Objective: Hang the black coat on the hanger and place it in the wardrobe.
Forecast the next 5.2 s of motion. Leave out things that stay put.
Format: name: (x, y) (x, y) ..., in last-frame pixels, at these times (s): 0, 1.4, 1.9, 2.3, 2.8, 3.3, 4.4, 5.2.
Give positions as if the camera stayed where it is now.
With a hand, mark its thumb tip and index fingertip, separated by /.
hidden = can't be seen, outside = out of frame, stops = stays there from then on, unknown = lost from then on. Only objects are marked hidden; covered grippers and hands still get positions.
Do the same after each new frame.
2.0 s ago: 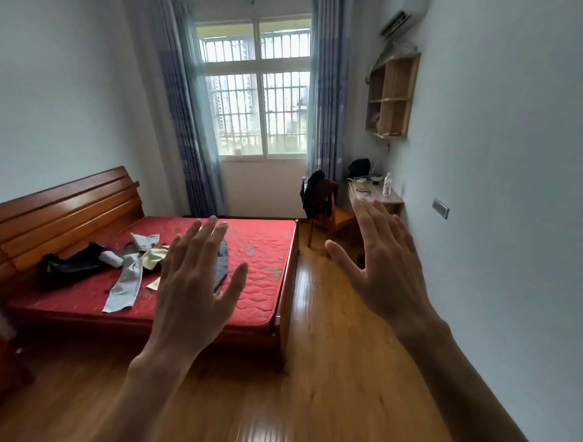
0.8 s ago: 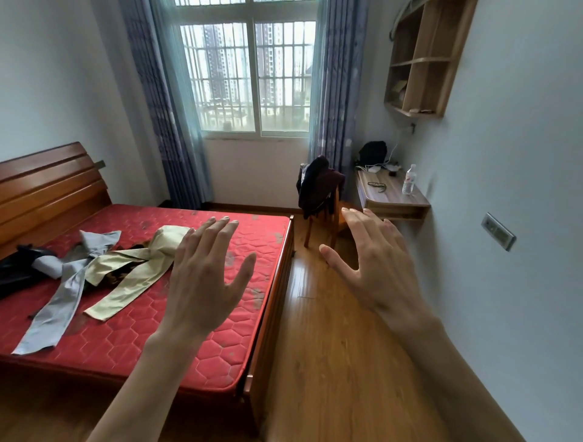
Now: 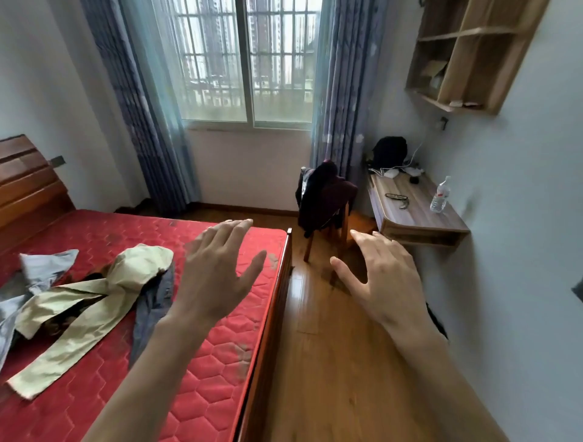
black and maroon coat: (322, 200) (322, 200) (322, 200) (322, 200) (327, 199) (327, 192) (317, 110) (268, 94)
left hand: (262, 252)/(248, 224) (311, 146)/(303, 139) (308, 151)/(302, 150) (312, 168)/(306, 165) (318, 182)/(309, 178) (311, 171)/(312, 172) (304, 77)/(306, 84) (248, 41)/(252, 55)
right hand: (334, 258)/(353, 234) (337, 142)/(344, 133) (324, 147)/(329, 139) (320, 165)/(320, 153) (325, 169)/(323, 167) (325, 156)/(323, 156) (312, 62)/(310, 61) (251, 36)/(249, 34)

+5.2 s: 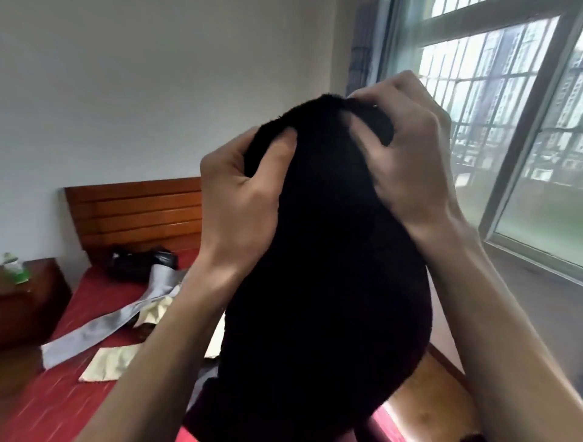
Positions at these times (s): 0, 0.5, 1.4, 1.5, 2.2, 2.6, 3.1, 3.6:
black and maroon coat: (323, 292) (135, 348) outside outside outside hidden hidden hidden
left hand: (287, 134)/(284, 177) (70, 223)/(86, 254) outside outside unknown
right hand: (349, 115)/(354, 108) (139, 206)/(140, 190) outside outside unknown

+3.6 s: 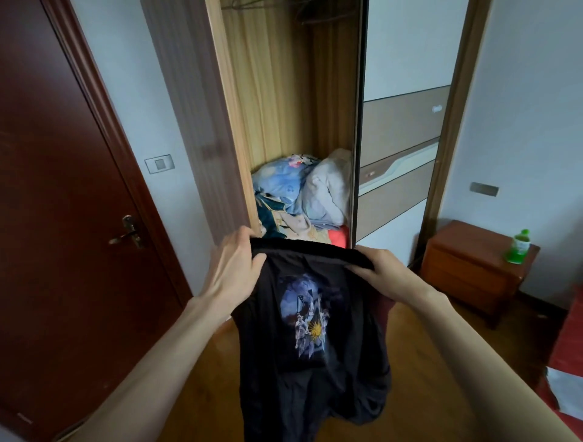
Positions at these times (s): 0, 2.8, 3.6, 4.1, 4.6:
black and maroon coat: (312, 342) hidden (283, 119) (286, 115) (285, 108)
blue wire hanger: (248, 4) (248, 4) outside outside outside

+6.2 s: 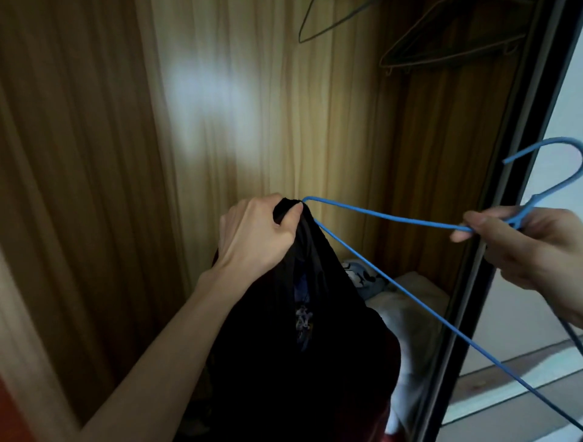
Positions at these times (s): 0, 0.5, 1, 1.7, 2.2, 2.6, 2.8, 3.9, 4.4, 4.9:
black and maroon coat: (305, 342) (303, 358) (308, 366) (311, 397) (310, 405) (307, 408) (304, 406) (319, 407) (310, 409) (317, 398)
blue wire hanger: (483, 269) (448, 299) (420, 308) (400, 330) (395, 344) (380, 329) (367, 305) (318, 276) (295, 279) (295, 275)
left hand: (297, 200)/(275, 222) (299, 206)/(281, 231) (319, 207)/(283, 235) (353, 262)/(335, 279) (348, 290)/(328, 276) (336, 292)/(321, 295) (324, 278)/(313, 284) (283, 277)/(273, 290) (254, 283)/(247, 293) (256, 272)/(236, 282)
right hand: (476, 212)/(454, 232) (444, 248)/(428, 269) (404, 263)/(402, 286) (390, 277)/(382, 304) (399, 287)/(389, 313) (378, 289)/(367, 302) (408, 286)/(379, 292) (389, 313)/(390, 290) (416, 297)/(408, 297) (426, 269)/(426, 255)

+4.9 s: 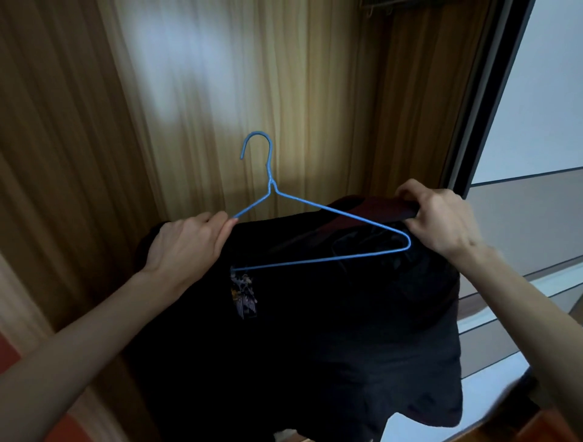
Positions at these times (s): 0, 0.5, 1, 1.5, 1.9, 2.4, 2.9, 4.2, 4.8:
black and maroon coat: (296, 328) (297, 321) (300, 324) (301, 320) (298, 322) (309, 333) (337, 340) (397, 361) (386, 360)
blue wire hanger: (276, 226) (270, 208) (272, 233) (284, 222) (313, 223) (330, 231) (372, 233) (423, 257) (383, 245)
left hand: (234, 220)/(216, 232) (231, 214)/(215, 229) (233, 227)/(211, 239) (244, 222)/(221, 239) (260, 212)/(240, 229) (279, 223)/(261, 226) (270, 204)/(263, 218) (376, 243)/(366, 216) (362, 228)/(332, 229)
right hand: (397, 211)/(398, 198) (404, 211)/(398, 208) (420, 197)/(416, 178) (391, 195)/(392, 185) (374, 199)/(378, 195) (364, 216)/(372, 229) (408, 227)/(409, 242) (458, 248)/(461, 263) (462, 244)/(467, 250)

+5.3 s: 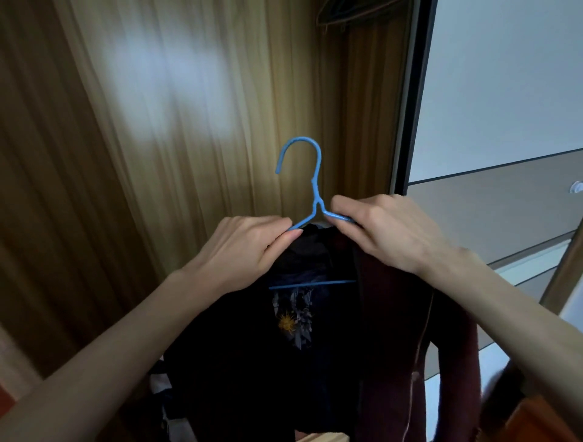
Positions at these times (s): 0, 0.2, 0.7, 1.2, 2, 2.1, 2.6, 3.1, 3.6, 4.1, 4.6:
black and maroon coat: (319, 346) (310, 342) (284, 339) (281, 335) (294, 331) (295, 329) (297, 327) (295, 322) (284, 251) (259, 172) (236, 122)
blue wire hanger: (316, 244) (322, 234) (301, 233) (317, 230) (324, 232) (325, 233) (316, 232) (307, 239) (295, 136) (263, 14) outside
left hand: (296, 229)/(271, 243) (271, 237)/(248, 239) (247, 228)/(229, 241) (212, 226)/(200, 248) (247, 240)/(234, 246) (248, 242)/(235, 244) (234, 236)/(230, 229) (265, 246)/(262, 232) (245, 127)/(228, 143) outside/(184, 19) outside
right hand: (329, 219)/(344, 220) (337, 203)/(352, 209) (329, 224)/(349, 221) (340, 210)/(355, 228) (350, 208)/(345, 218) (348, 213)/(344, 221) (334, 215)/(332, 215) (328, 220)/(323, 217) (316, 105)/(332, 119) outside outside

